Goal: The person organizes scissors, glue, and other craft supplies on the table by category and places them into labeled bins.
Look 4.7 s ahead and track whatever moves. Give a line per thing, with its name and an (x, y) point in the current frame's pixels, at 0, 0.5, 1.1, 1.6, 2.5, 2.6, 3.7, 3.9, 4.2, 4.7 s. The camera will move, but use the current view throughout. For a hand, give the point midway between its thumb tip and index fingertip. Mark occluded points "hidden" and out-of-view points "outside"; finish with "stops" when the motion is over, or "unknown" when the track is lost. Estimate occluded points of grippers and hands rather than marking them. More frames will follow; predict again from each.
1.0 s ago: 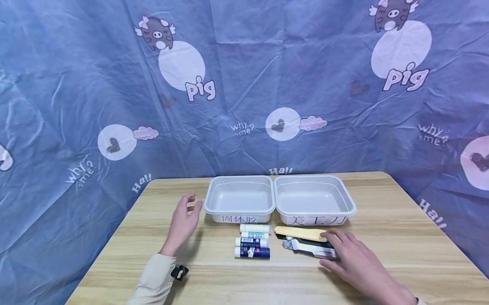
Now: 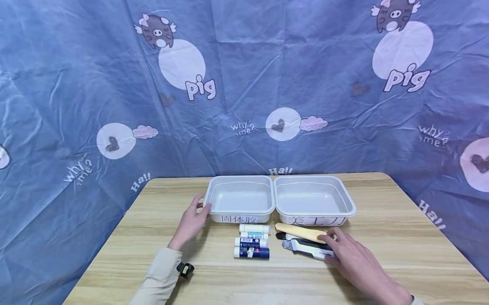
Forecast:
white and black utility knife: (312, 248) (311, 249) (312, 252) (312, 253) (311, 243) (310, 241) (302, 216) (301, 212) (298, 208) (296, 197)
right hand: (329, 251) (330, 253) (332, 261) (332, 261) (329, 250) (329, 249) (323, 225) (322, 221) (319, 216) (316, 205)

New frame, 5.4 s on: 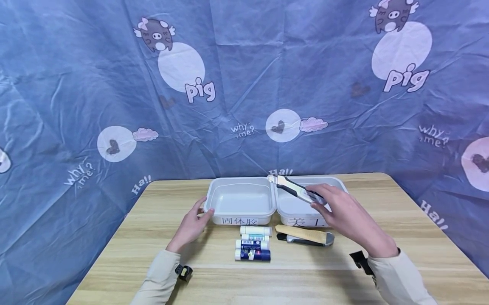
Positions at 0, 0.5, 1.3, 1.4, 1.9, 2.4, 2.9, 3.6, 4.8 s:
white and black utility knife: (296, 190) (302, 188) (306, 188) (306, 188) (309, 190) (310, 192) (311, 195) (311, 198) (318, 206)
right hand: (315, 199) (319, 195) (323, 195) (323, 196) (325, 196) (326, 199) (327, 200) (327, 203) (330, 203)

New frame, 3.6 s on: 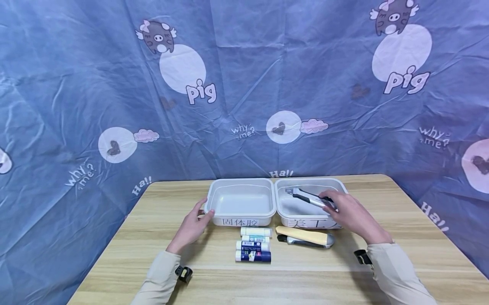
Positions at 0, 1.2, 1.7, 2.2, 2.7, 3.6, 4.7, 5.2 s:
white and black utility knife: (312, 199) (319, 207) (319, 207) (312, 214) hidden hidden hidden hidden
right hand: (328, 204) (330, 204) (331, 204) (331, 205) (331, 201) (320, 220) (312, 244) (312, 245)

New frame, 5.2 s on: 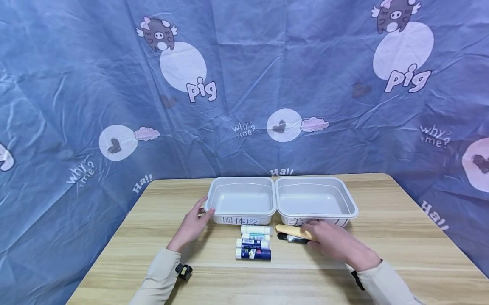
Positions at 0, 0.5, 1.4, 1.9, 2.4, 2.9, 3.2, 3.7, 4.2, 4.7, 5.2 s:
yellow utility knife: (303, 233) (302, 233) (299, 230) (300, 226) (300, 222) (301, 219) (303, 217) (308, 211) (311, 207) (314, 205) (316, 204)
right hand: (312, 243) (312, 240) (310, 237) (311, 233) (313, 229) (315, 226) (316, 223) (322, 216) (325, 213) (328, 210) (330, 209)

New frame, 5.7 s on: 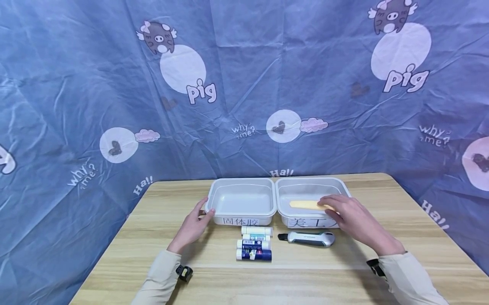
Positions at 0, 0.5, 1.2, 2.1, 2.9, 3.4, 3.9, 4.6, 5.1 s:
right hand: (329, 210) (331, 210) (326, 212) (316, 232) (311, 240) (312, 243) (312, 244) (313, 240) (313, 239)

